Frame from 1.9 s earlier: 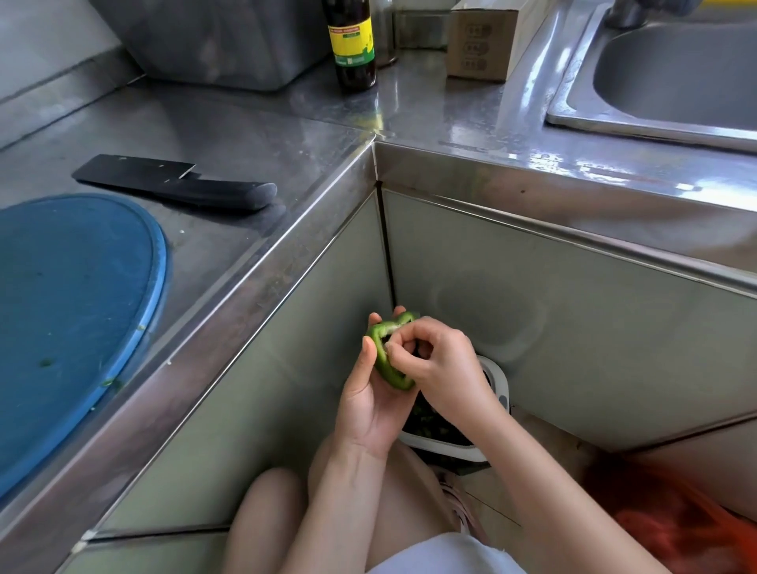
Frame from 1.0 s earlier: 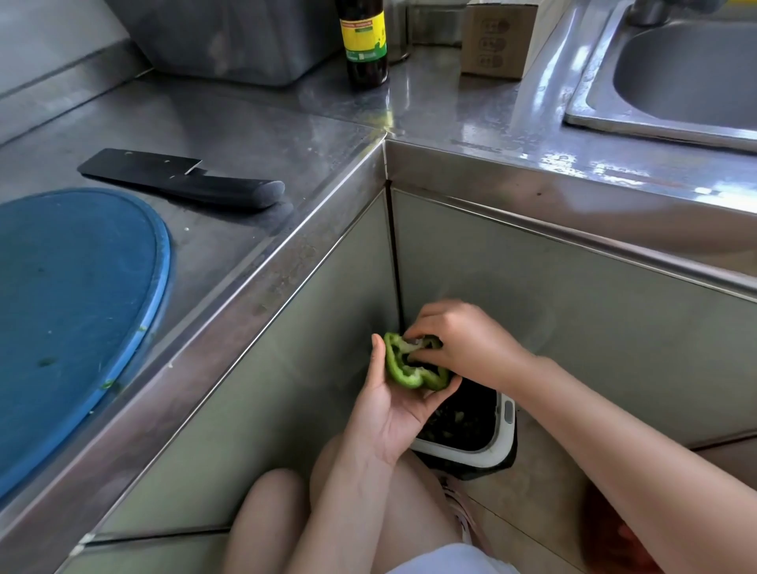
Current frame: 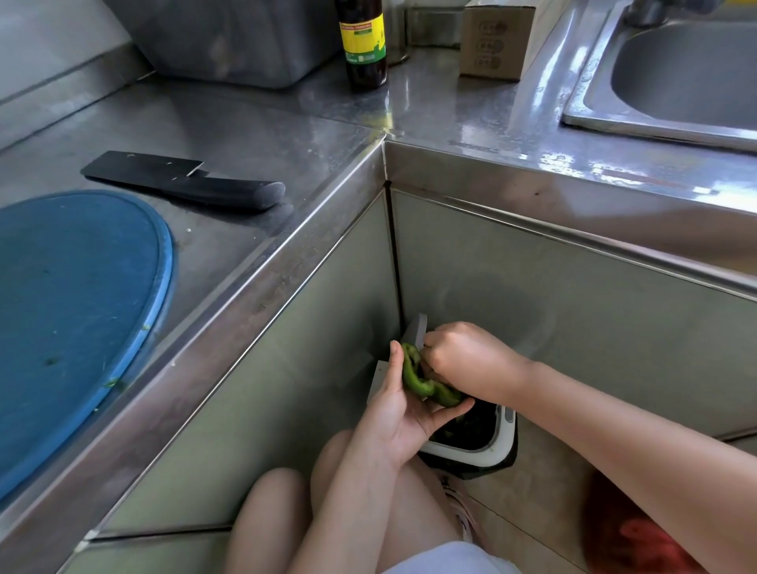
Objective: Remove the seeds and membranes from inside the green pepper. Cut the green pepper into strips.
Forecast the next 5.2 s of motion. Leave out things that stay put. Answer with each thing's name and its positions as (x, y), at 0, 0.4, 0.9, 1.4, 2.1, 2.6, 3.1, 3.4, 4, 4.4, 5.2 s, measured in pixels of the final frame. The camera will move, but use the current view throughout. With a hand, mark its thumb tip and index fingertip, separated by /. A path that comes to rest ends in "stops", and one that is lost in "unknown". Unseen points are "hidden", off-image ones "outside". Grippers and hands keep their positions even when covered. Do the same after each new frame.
green pepper half: (426, 379) (424, 374) (426, 379) (428, 386) (415, 369) (408, 359) (333, 345) (41, 279) outside outside outside
black kitchen knife: (184, 181) (184, 181) (184, 181) (184, 181) (184, 181) (184, 181) (184, 181) (184, 181) (169, 175) (132, 165) (4, 318)
left hand: (400, 339)/(444, 346) (400, 340)/(447, 354) (401, 341)/(439, 346) (408, 344)/(445, 352) (393, 340)/(418, 341) (383, 336)/(416, 319) (322, 361)/(371, 293) (92, 379)/(136, 258) (24, 305)/outside (45, 334)/outside (42, 342)/outside
right hand: (451, 377)/(456, 381) (439, 340)/(448, 353) (407, 358)/(414, 354) (427, 373)/(437, 374) (433, 333)/(426, 339) (481, 331)/(441, 315) (422, 283)/(412, 282) (315, 225)/(289, 208) (200, 184)/(191, 168) (166, 175)/(151, 159) outside/(26, 363)

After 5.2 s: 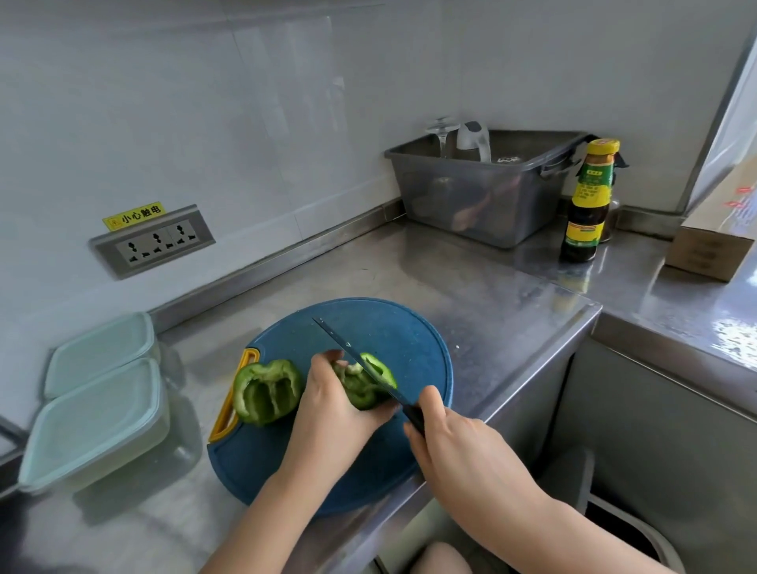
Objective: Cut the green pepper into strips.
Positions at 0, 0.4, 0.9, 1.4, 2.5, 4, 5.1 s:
black kitchen knife: (384, 385) (384, 395) (379, 392) (378, 386) (376, 373) (390, 343) (378, 377)
left hand: (396, 404)/(346, 355) (387, 407)/(344, 366) (388, 400)/(345, 362) (396, 399)/(352, 361) (379, 389)/(348, 364) stops
right hand: (400, 420)/(426, 422) (402, 444)/(429, 435) (431, 497)/(425, 453) (451, 468)/(422, 442) (437, 443)/(420, 406) (392, 361)/(427, 380) (385, 409)/(413, 413)

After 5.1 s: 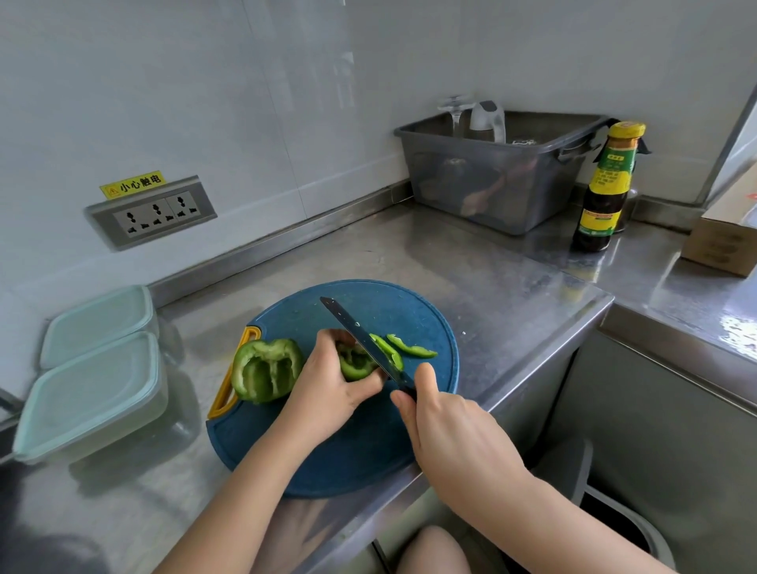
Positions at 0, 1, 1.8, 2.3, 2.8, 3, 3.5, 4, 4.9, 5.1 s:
black kitchen knife: (383, 360) (384, 340) (379, 339) (386, 379) (377, 354) (377, 342) (385, 346) (377, 336) (375, 382) (375, 374)
left hand: (387, 369)/(353, 339) (385, 362)/(356, 337) (390, 379)/(352, 338) (387, 382)/(360, 355) (385, 376)/(358, 346) (382, 370)/(354, 346) (382, 373)/(358, 345) (386, 386)/(361, 345) (392, 387)/(365, 358) (390, 384)/(361, 352)
right hand: (391, 393)/(420, 397) (398, 348)/(422, 370) (401, 373)/(437, 393) (398, 417)/(433, 430) (389, 382)/(417, 388) (391, 360)/(416, 376) (400, 353)/(425, 378) (402, 355)/(399, 355) (390, 425)/(422, 433) (381, 410)/(413, 421)

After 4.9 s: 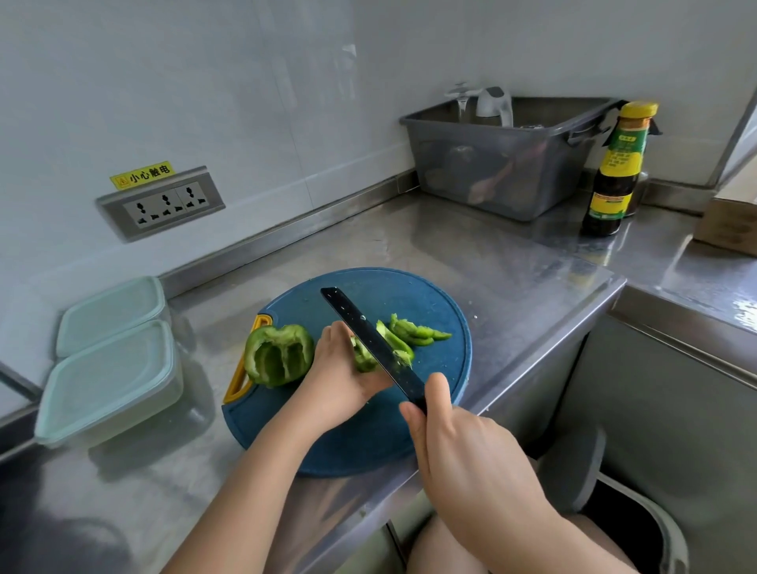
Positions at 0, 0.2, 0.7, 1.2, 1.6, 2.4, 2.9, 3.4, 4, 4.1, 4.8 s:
green pepper half: (369, 353) (371, 354) (375, 350) (380, 348) (385, 353) (371, 355) (374, 353) (378, 348) (378, 352) (376, 349) (368, 353)
black kitchen knife: (392, 361) (391, 354) (393, 346) (389, 327) (384, 318) (389, 358) (391, 349) (381, 326) (386, 320) (397, 323) (386, 360)
left hand: (407, 368)/(378, 342) (404, 366)/(374, 337) (395, 359)/(372, 329) (396, 357)/(371, 330) (404, 372)/(378, 333) (405, 369)/(373, 349) (398, 365)/(374, 330) (396, 356)/(370, 331) (397, 369)/(376, 330) (396, 366)/(371, 327) (394, 371)/(359, 360)
right hand: (407, 403)/(440, 410) (398, 389)/(430, 399) (408, 372)/(437, 381) (402, 329)/(427, 353) (398, 319)/(407, 346) (404, 396)/(438, 412) (403, 379)/(435, 390) (397, 349)/(422, 366) (394, 313)/(415, 355) (412, 323)/(426, 349) (404, 393)/(432, 408)

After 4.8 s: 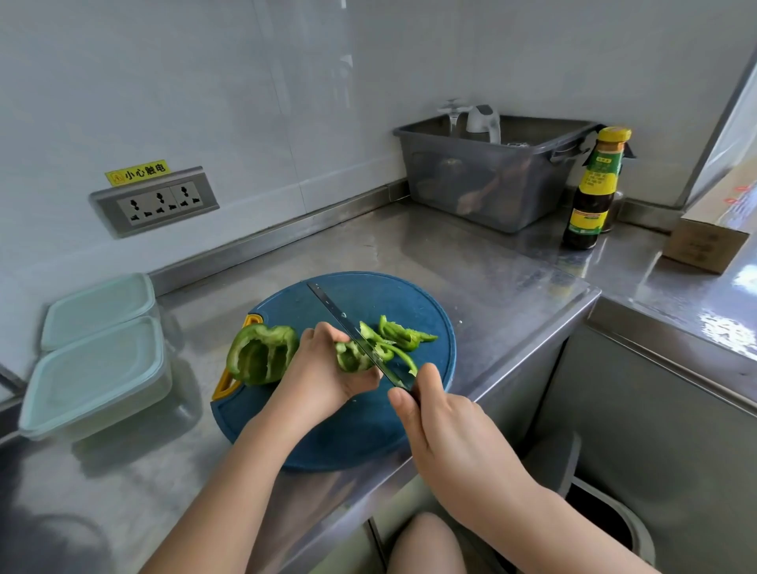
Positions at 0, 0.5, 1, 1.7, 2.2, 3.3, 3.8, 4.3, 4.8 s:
green pepper half: (357, 354) (359, 352) (334, 320) (323, 314) (358, 349) (354, 351) (353, 353) (345, 352) (352, 349)
black kitchen knife: (375, 359) (372, 339) (409, 340) (441, 362) (423, 338) (369, 357) (380, 361) (372, 355) (364, 332)
green pepper strips: (402, 337) (402, 337) (400, 348) (405, 330) (412, 311) stops
left hand: (382, 372)/(348, 360) (383, 367)/(358, 358) (355, 336)/(307, 308) (344, 328)/(298, 302) (374, 365)/(339, 332) (389, 375)/(349, 355) (378, 376)/(341, 343) (371, 368)/(344, 341) (366, 365)/(342, 338)
right hand: (392, 389)/(417, 405) (398, 377)/(423, 400) (425, 338)/(439, 374) (453, 343)/(473, 386) (439, 332)/(444, 371) (386, 392)/(414, 410) (397, 394)/(426, 408) (385, 378)/(415, 394) (379, 343)/(405, 371)

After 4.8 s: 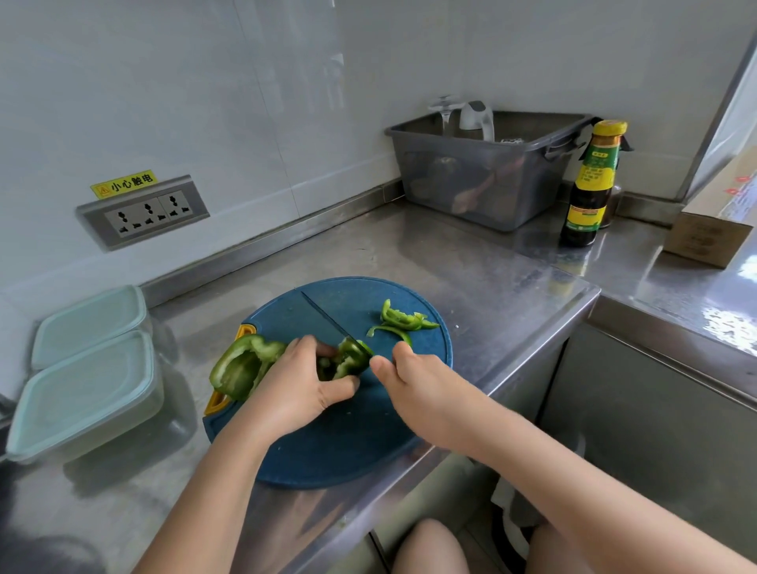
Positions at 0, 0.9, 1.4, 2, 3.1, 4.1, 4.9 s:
green pepper half: (345, 359) (352, 365) (351, 368) (351, 368) (346, 371) stops
black kitchen knife: (356, 343) (360, 344) (358, 375) (360, 372) (340, 339) (354, 381) (356, 367)
left hand: (361, 375)/(335, 348) (376, 384)/(335, 344) (378, 385)/(345, 351) (385, 390)/(343, 350) (366, 390)/(345, 358) (373, 392)/(349, 358) (372, 398)/(336, 344)
right hand: (371, 354)/(399, 382) (387, 371)/(421, 402) (369, 413)/(402, 424) (371, 406)/(405, 418) (356, 327)/(370, 362) (367, 416)/(401, 434) (372, 396)/(406, 423)

